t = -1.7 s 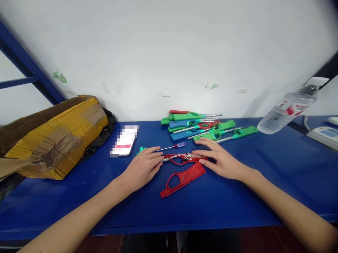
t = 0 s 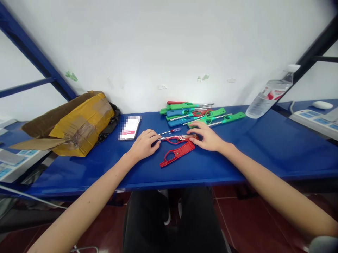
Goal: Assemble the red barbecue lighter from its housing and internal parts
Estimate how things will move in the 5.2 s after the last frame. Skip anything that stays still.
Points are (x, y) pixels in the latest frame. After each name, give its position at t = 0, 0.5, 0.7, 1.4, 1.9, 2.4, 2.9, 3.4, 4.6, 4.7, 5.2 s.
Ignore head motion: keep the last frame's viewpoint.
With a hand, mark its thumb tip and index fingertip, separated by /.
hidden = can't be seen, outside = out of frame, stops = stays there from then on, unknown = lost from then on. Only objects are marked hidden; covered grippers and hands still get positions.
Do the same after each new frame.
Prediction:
left hand: (160, 141)/(163, 138) (160, 141)/(162, 138) (160, 142)/(162, 139) (160, 142)/(161, 138) (159, 139)/(163, 138) (167, 140)/(171, 136) (168, 141)/(174, 141) (166, 142)/(174, 141) (167, 141)/(176, 139) stops
right hand: (191, 139)/(187, 135) (193, 136)/(191, 133) (194, 137)/(191, 133) (193, 139)/(190, 134) (194, 139)/(190, 136) (182, 137)/(178, 135) (183, 138)/(176, 138) (182, 143)/(176, 142) (183, 139)/(181, 140) stops

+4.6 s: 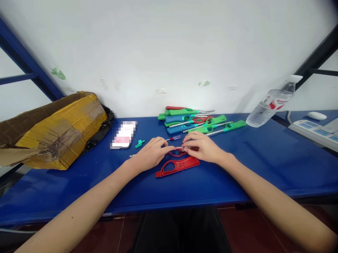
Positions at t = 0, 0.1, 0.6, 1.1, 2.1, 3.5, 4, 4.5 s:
left hand: (167, 151)/(177, 149) (167, 151)/(178, 149) (166, 152)/(179, 149) (167, 152)/(178, 149) (167, 153)/(178, 148) (163, 151)/(167, 148) stops

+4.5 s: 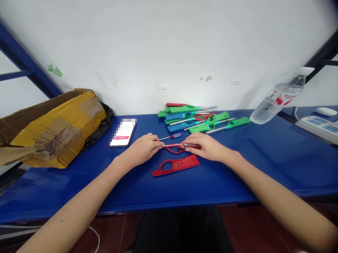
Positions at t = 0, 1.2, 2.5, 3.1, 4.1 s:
red housing cover half: (176, 165) (176, 165) (176, 165) (176, 165) (176, 156)
right hand: (187, 150)/(181, 146) (194, 145)/(188, 145) (199, 143)/(198, 146) (198, 142)/(195, 142) (187, 157)/(182, 158)

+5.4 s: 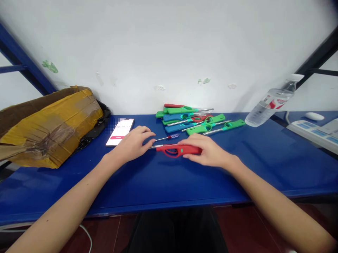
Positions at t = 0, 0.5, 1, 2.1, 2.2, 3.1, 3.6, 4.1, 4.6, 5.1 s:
red housing cover half: (179, 150) (175, 164) stops
small green plastic trigger: hidden (137, 141) (145, 130) (173, 146) stops
left hand: (154, 141)/(156, 137) (140, 141)/(136, 138) (145, 134)/(145, 129) (175, 151)/(172, 146) (175, 150)/(173, 146) (177, 150)/(175, 146) (172, 151)/(176, 148) (171, 149)/(174, 150) stops
right hand: (185, 157)/(178, 145) (181, 165)/(175, 153) (187, 145)/(184, 141) (186, 147)/(182, 145) stops

